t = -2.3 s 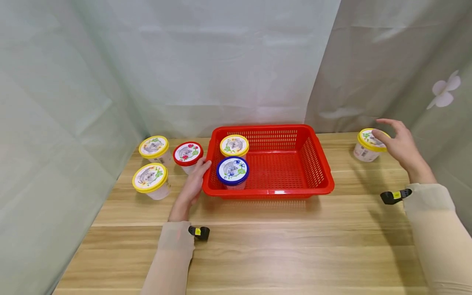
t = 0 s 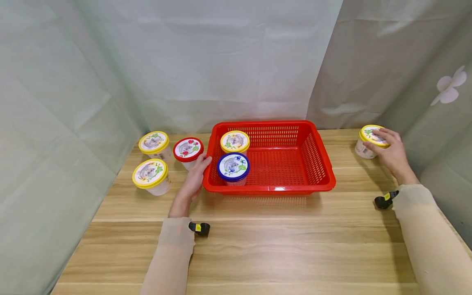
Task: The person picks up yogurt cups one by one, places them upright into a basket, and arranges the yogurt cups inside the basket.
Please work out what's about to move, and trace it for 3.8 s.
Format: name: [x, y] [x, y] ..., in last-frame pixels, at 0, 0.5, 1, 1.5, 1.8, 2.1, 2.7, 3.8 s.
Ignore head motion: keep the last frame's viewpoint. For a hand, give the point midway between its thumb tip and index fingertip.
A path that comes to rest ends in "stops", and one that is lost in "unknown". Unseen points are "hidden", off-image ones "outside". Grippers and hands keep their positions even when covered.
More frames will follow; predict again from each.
yogurt cup with yellow lid: [371, 142] [373, 141] [374, 131] [371, 122] [371, 118] [367, 115] [359, 106] [334, 96]
right hand: [363, 136] [365, 135] [367, 126] [364, 117] [363, 114] [359, 109] [351, 101] [325, 93]

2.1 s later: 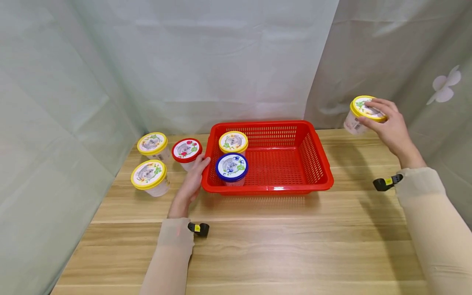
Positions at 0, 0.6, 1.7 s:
yogurt cup with yellow lid: [364, 115] [355, 106] [331, 96]
right hand: [356, 109] [347, 101] [322, 93]

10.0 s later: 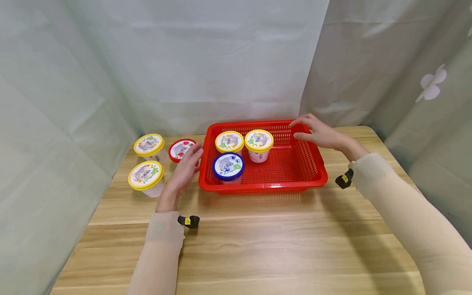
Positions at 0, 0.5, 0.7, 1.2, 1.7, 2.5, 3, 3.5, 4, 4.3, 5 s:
left hand: [193, 146] [192, 143] [190, 141] [186, 136] [181, 134] [174, 136] [169, 138] [165, 139] [161, 139] [158, 142] [143, 151]
right hand: [285, 131] [290, 134] [293, 135] [299, 134] [306, 134] [310, 136] [307, 140] [304, 142] [301, 146] stops

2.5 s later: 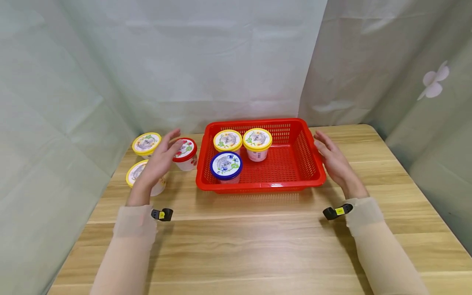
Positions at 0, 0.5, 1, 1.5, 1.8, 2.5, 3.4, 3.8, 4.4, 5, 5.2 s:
left hand: [171, 135] [166, 137] [162, 138] [158, 138] [155, 141] [139, 150] [136, 169] [141, 176] [140, 176] [138, 171] [137, 169]
right hand: [309, 135] [306, 139] [303, 141] [300, 145] stops

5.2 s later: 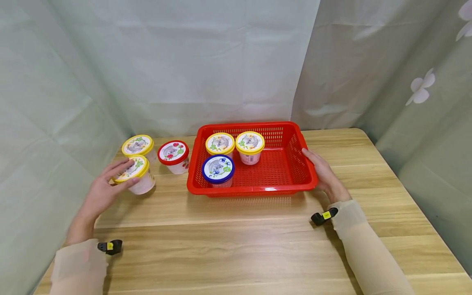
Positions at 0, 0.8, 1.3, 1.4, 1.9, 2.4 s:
yogurt cup with yellow lid: [135, 175] [148, 150] [170, 136] [175, 134] [201, 127] [218, 122]
left hand: [126, 172] [136, 147] [159, 131] [164, 130] [193, 122] [211, 117]

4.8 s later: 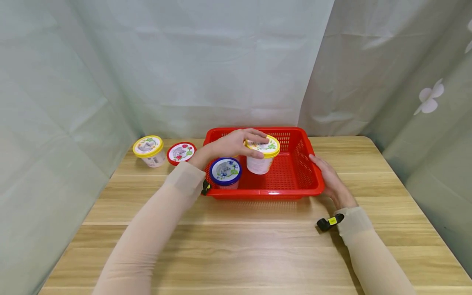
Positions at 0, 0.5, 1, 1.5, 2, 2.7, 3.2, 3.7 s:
yogurt cup with yellow lid: [261, 154] [260, 166] [262, 173] [264, 176] [259, 176] stops
left hand: [258, 150] [259, 163] [263, 173] [263, 174] [255, 172] [251, 172] [248, 172] [245, 156]

